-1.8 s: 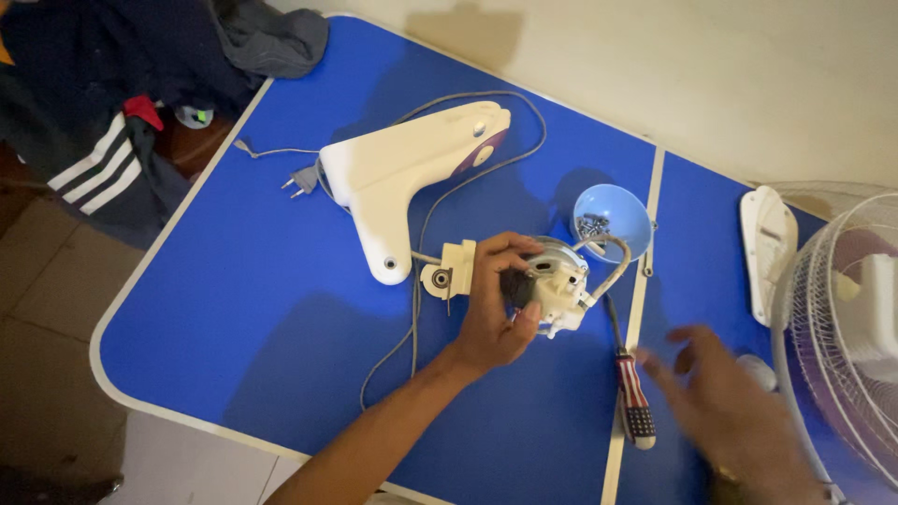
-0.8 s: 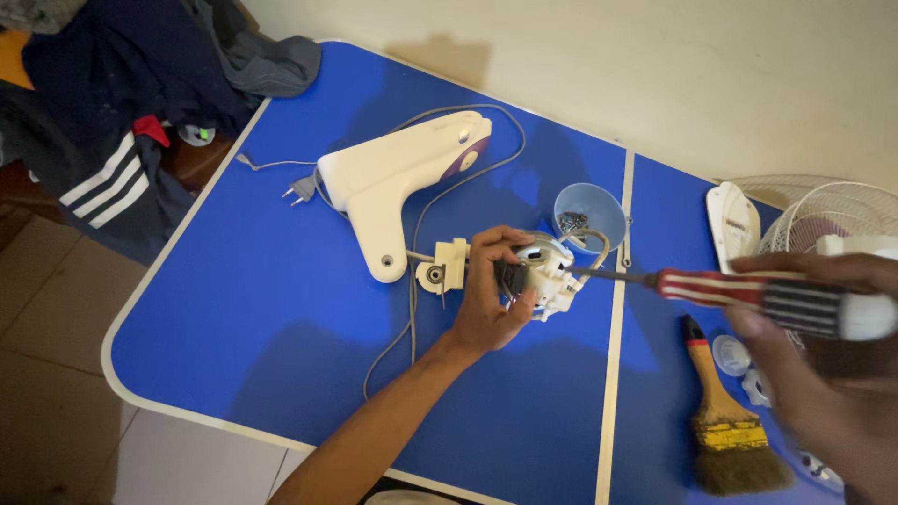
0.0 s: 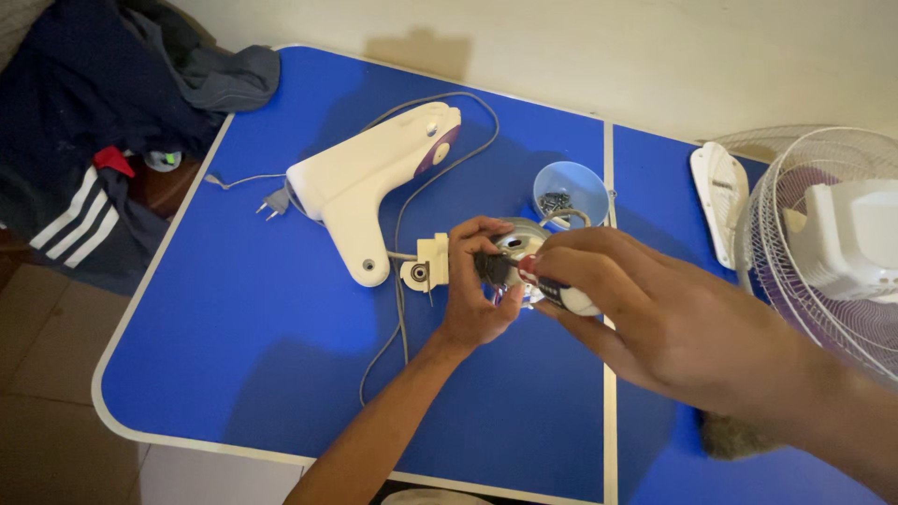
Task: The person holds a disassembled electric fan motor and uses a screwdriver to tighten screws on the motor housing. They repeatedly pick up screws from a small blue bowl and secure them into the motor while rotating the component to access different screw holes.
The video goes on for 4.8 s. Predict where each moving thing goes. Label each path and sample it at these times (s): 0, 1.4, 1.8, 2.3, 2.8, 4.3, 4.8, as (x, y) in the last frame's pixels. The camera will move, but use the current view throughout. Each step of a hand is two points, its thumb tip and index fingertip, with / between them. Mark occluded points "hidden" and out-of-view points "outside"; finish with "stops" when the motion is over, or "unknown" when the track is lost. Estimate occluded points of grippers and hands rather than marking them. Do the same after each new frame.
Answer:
screwdriver with flag-pattern handle: (544, 279) (559, 270) (546, 277) (544, 271) (535, 281) (534, 304) (545, 288)
left hand: (523, 283)/(494, 247) (513, 282)/(493, 246) (511, 276)/(488, 242) (530, 293)/(523, 272) (521, 267)/(514, 237) (534, 280)/(510, 242) (533, 290)/(524, 248)
right hand: (563, 328)/(550, 262) (562, 312)/(553, 246) (531, 317)/(510, 225) (506, 283)/(499, 194) (537, 318)/(496, 279) (531, 320)/(485, 293) (544, 328)/(496, 293)

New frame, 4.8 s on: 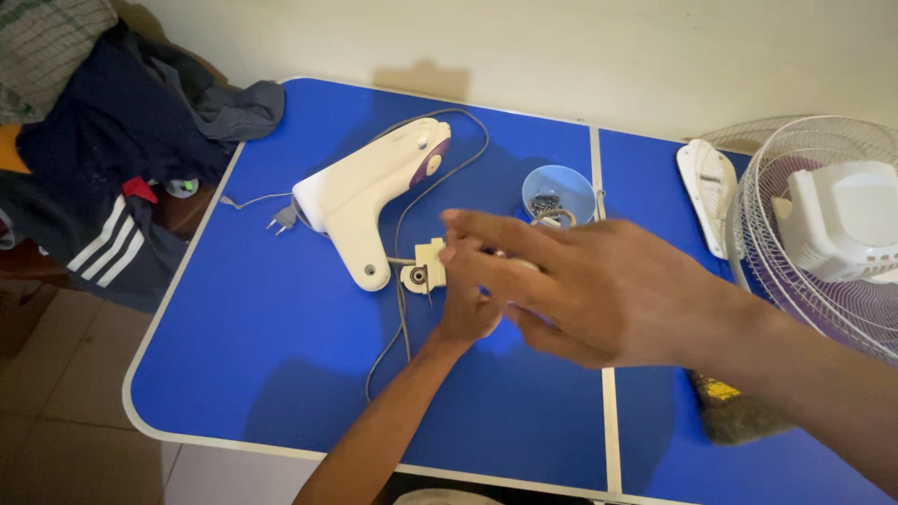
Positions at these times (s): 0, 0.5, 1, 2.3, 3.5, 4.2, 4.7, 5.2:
screwdriver with flag-pattern handle: (516, 264) (524, 269) (518, 261) (514, 265) (509, 287) (499, 299) (493, 307) (499, 315)
left hand: (525, 283)/(514, 244) (516, 268)/(494, 232) (515, 277)/(512, 249) (521, 278)/(494, 237) (517, 264)/(498, 237) (528, 284)/(499, 241) stops
right hand: (524, 305)/(476, 274) (497, 305)/(466, 251) (525, 300)/(455, 265) (510, 305)/(456, 253) (515, 308)/(473, 262) (507, 301)/(494, 266) (510, 320)/(487, 289) (533, 324)/(498, 303)

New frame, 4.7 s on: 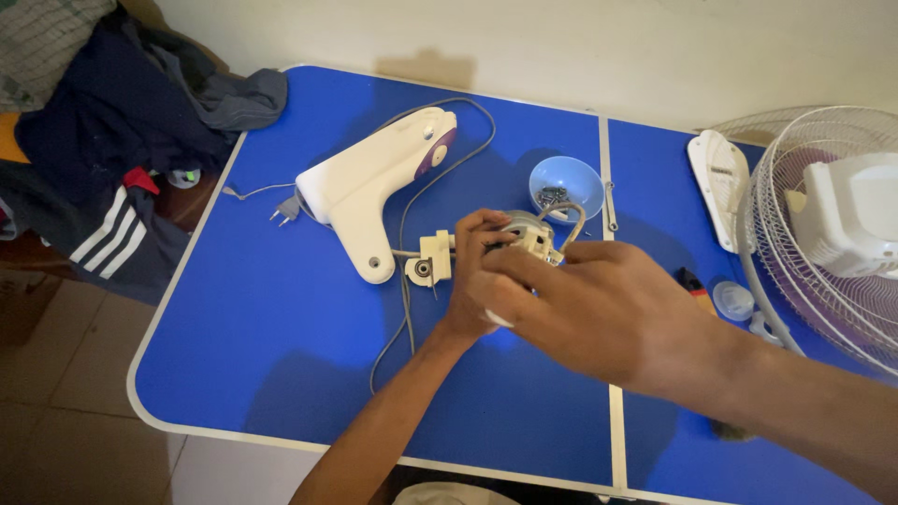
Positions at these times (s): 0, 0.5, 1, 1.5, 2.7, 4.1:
screwdriver with flag-pattern handle: (500, 309) (506, 317) (508, 305) (716, 263) (636, 307) (639, 304)
left hand: (540, 277)/(514, 237) (538, 279)/(511, 239) (539, 277)/(517, 237) (528, 277)/(516, 238) (486, 255)/(481, 234) (493, 236)/(480, 208)
right hand: (517, 320)/(493, 289) (541, 324)/(504, 303) (525, 310)/(513, 283) (678, 282)/(740, 227) (595, 339)/(609, 305) (539, 262)/(562, 224)

